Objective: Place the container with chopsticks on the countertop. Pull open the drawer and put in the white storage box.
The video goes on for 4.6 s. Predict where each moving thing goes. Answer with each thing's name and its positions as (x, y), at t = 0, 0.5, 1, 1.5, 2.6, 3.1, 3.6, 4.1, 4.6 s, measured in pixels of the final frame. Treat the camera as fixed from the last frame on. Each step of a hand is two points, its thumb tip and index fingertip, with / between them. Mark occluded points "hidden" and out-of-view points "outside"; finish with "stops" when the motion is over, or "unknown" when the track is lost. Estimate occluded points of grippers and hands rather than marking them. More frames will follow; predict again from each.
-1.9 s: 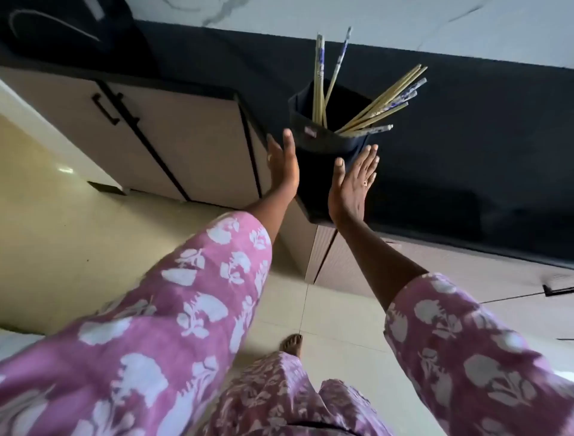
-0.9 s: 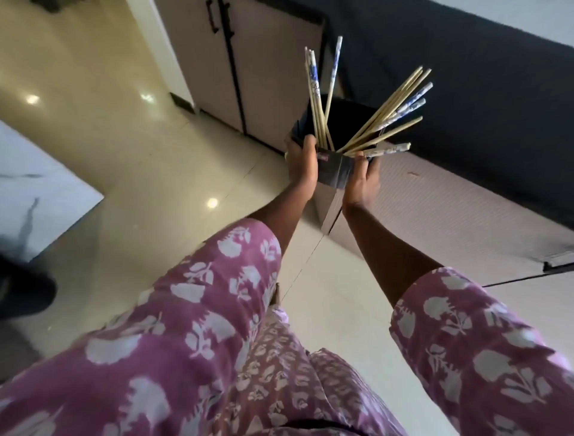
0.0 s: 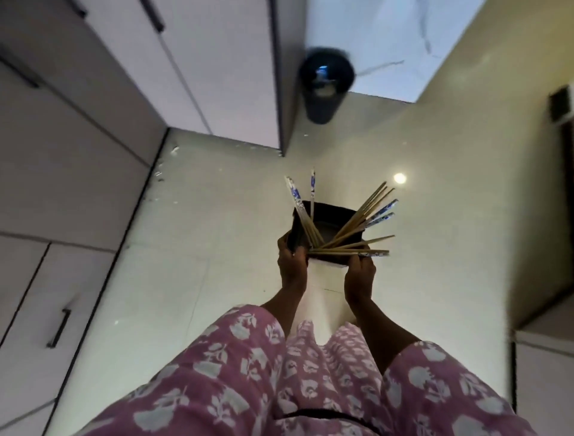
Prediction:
dark ribbed chopstick container: (328, 234) (157, 236) outside outside outside outside stops
wooden chopstick with blue-white end: (350, 253) (182, 227) outside outside outside outside stops
left hand: (300, 251)/(294, 236) (154, 269)/(142, 265) outside outside outside outside outside outside outside
right hand: (354, 258)/(347, 256) (191, 225)/(183, 233) outside outside outside outside outside outside outside

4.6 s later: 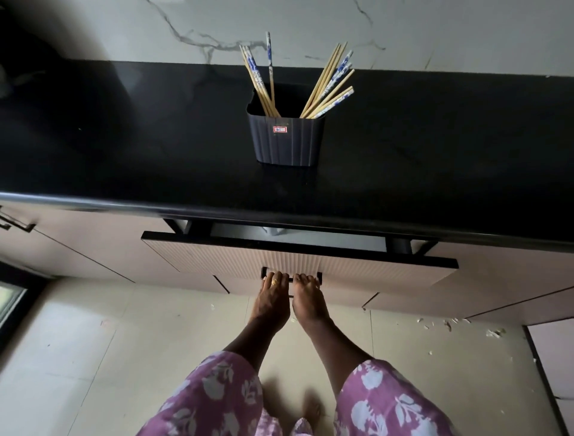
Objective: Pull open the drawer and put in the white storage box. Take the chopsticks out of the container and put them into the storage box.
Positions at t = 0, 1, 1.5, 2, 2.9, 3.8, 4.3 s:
pink-fronted drawer with black handle: (294, 256) (269, 374) (263, 406) (282, 296) stops
white slotted storage box: hidden (257, 370) (257, 370) (274, 323) (290, 311) (284, 318) (284, 318)
left hand: (283, 289)/(289, 272) (251, 400)/(250, 364) (250, 434)/(244, 382) (245, 331)/(221, 330) (224, 319)/(229, 300) (209, 230)/(204, 211) (256, 200)/(240, 176)
right hand: (301, 283)/(296, 269) (284, 423)/(279, 407) outside/(277, 435) (325, 305)/(327, 299) (357, 319)/(355, 319) (357, 258)/(361, 258) (299, 129)/(297, 99)

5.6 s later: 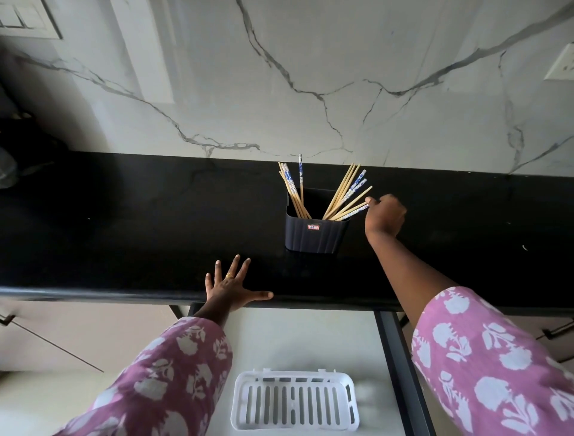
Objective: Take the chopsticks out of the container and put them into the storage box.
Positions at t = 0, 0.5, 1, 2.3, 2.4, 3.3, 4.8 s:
wooden chopstick with blue-white end: (352, 212) (351, 211) (343, 195) (304, 276) (301, 289) (293, 391) (294, 389)
left hand: (271, 295)/(246, 258) (266, 285)/(246, 258) (272, 230)/(266, 232) (267, 234)/(277, 236) (251, 238)/(254, 239) (269, 303)/(246, 259) (271, 303)/(248, 259)
right hand: (371, 199)/(379, 201) (372, 205)/(378, 200) (404, 198)/(400, 199) (298, 278)/(301, 276) (295, 292)/(298, 292) (310, 397)/(296, 403) (316, 417)/(305, 411)

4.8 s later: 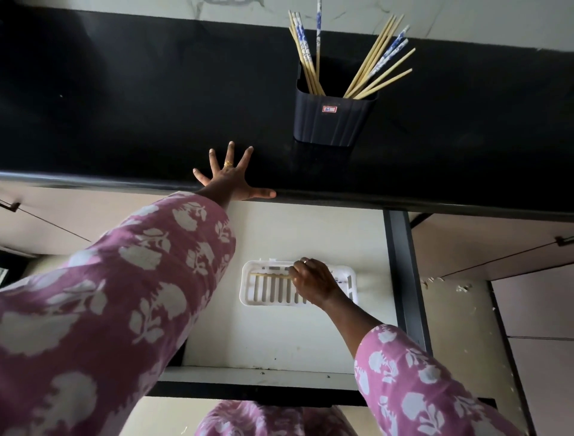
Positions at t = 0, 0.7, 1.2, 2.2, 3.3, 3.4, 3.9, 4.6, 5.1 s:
wooden chopstick with blue-white end: (384, 84) (384, 84) (378, 76) (349, 123) (296, 285) stops
wooden chopstick with blue-white end: (385, 74) (385, 74) (385, 74) (385, 74) (385, 74) (385, 74) (385, 74) (385, 74) (370, 75)
right hand: (318, 300)/(307, 294) (386, 79)/(394, 89) (360, 70)/(365, 74) (372, 91)/(370, 89) (280, 281)/(273, 284) (279, 281)/(272, 284) (294, 297)/(290, 290) (373, 91)/(375, 102) (357, 70)/(363, 77)

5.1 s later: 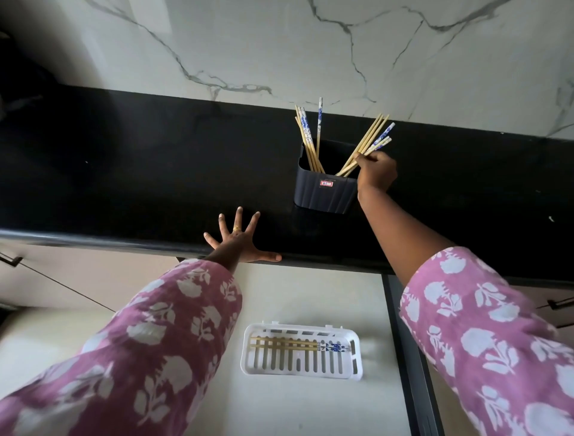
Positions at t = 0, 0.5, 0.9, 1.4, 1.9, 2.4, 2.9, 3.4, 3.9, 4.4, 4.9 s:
wooden chopstick with blue-white end: (365, 157) (370, 137) (381, 152) (303, 304) (295, 357) (300, 354) stops
wooden chopstick with blue-white end: hidden hidden hidden (364, 159) (364, 159) (364, 159) (364, 159) (364, 159) (359, 161) (366, 145) (325, 191)
left hand: (282, 261)/(258, 214) (281, 262)/(257, 215) (283, 264)/(258, 217) (282, 263)/(258, 215) (281, 262)/(258, 215) (281, 261)/(258, 215) (281, 263)/(257, 216) (282, 262)/(258, 215) (280, 262)/(258, 215) (281, 219)/(258, 209) (289, 163)/(299, 167)
right hand: (354, 153)/(359, 159) (366, 132)/(367, 142) (390, 139)/(389, 139) (292, 294)/(291, 297) (286, 352)/(279, 354) (287, 350)/(282, 352) (314, 295)/(311, 299) (382, 165)/(385, 166) (381, 142)/(384, 144) (434, 132)/(429, 137) (377, 218)/(376, 224)

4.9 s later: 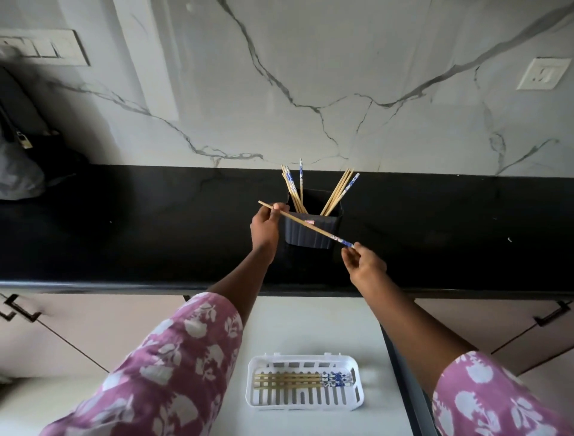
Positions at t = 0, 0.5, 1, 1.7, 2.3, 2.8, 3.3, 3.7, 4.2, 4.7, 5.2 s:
wooden chopstick with blue-white end: (308, 225) (310, 242) (305, 300) (302, 384) stops
wooden chopstick with blue-white end: (342, 194) (342, 194) (342, 194) (342, 194) (342, 194) (342, 194) (342, 195) (342, 192) (345, 171) (303, 182) (310, 199)
left hand: (277, 205)/(286, 208) (295, 205)/(302, 212) (273, 244)/(266, 245) (267, 282)/(255, 262) (265, 282)/(254, 261) (267, 282)/(255, 262) (266, 281)/(253, 272) (267, 282)/(255, 268) (283, 231)/(270, 233) (279, 157)/(297, 163) (299, 160)/(310, 176)
right hand: (353, 244)/(352, 248) (310, 243)/(314, 235) (301, 308)/(301, 305) (302, 386)/(309, 396) (311, 377)/(304, 378) (315, 237)/(315, 241) (344, 181)/(351, 187) (349, 175)/(356, 177) (377, 149)/(375, 153) (339, 203)/(336, 207) (319, 203)/(320, 204)

